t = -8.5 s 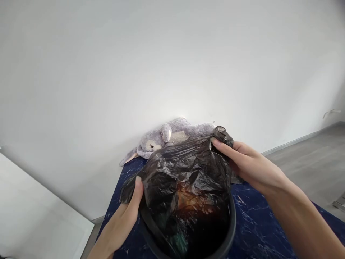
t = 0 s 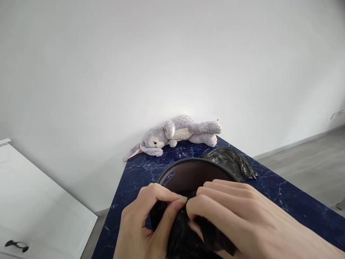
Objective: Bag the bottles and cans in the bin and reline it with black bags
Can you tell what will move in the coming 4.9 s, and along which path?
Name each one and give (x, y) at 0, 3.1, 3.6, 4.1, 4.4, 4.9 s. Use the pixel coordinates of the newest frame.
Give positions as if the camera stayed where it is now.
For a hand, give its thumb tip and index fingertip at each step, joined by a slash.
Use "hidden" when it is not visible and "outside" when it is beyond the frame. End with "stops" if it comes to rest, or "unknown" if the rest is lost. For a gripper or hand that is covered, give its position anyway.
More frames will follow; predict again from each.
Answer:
filled black trash bag: (186, 232) hidden (284, 189) (307, 205) (304, 208) (317, 212)
mauve bin with dark rim: (198, 189) (169, 197) (164, 192) (165, 189) stops

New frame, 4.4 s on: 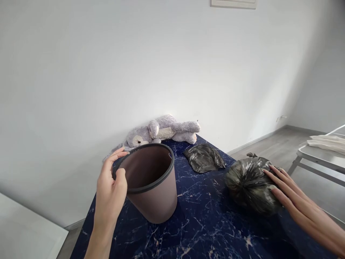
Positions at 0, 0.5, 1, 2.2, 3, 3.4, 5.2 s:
filled black trash bag: (254, 186) (263, 186) stops
empty black bin liner: (204, 158) (204, 158) (204, 158) (204, 158) (204, 158) (194, 169) (205, 199)
left hand: (124, 170)/(126, 154) (132, 167)/(140, 160) (144, 173)/(149, 163) unknown
right hand: (272, 193)/(265, 170) (249, 200)/(239, 181) (218, 216)/(204, 203) (194, 187)/(190, 182) (191, 192)/(184, 187) (189, 192)/(183, 189) unknown

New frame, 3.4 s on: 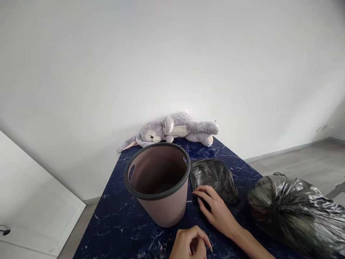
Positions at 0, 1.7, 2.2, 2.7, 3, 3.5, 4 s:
empty black bin liner: (215, 180) (220, 212) (218, 207) (225, 229) (226, 237) outside hidden
left hand: (207, 237)/(211, 250) (199, 222)/(200, 229) (204, 225)/(203, 244) (210, 250)/outside outside outside unknown

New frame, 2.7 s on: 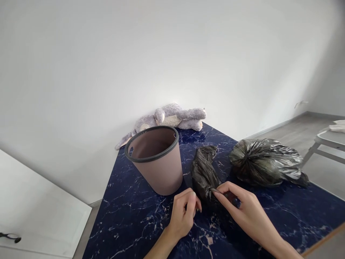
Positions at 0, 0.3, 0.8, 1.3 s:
empty black bin liner: (208, 180) (207, 184) (216, 196) (234, 239)
left hand: (196, 194)/(201, 212) (208, 204)/(204, 208) (197, 224)/(192, 236) (170, 249)/(179, 251)
right hand: (215, 192)/(218, 201) (211, 200)/(213, 212) (226, 199)/(231, 211) (230, 204)/(235, 210)

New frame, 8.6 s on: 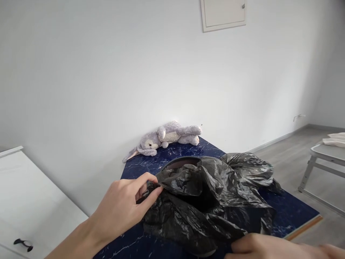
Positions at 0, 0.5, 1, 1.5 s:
empty black bin liner: (205, 205) (195, 201) (200, 196) (200, 197)
left hand: (160, 187)/(157, 188) (156, 157)/(156, 163) unknown

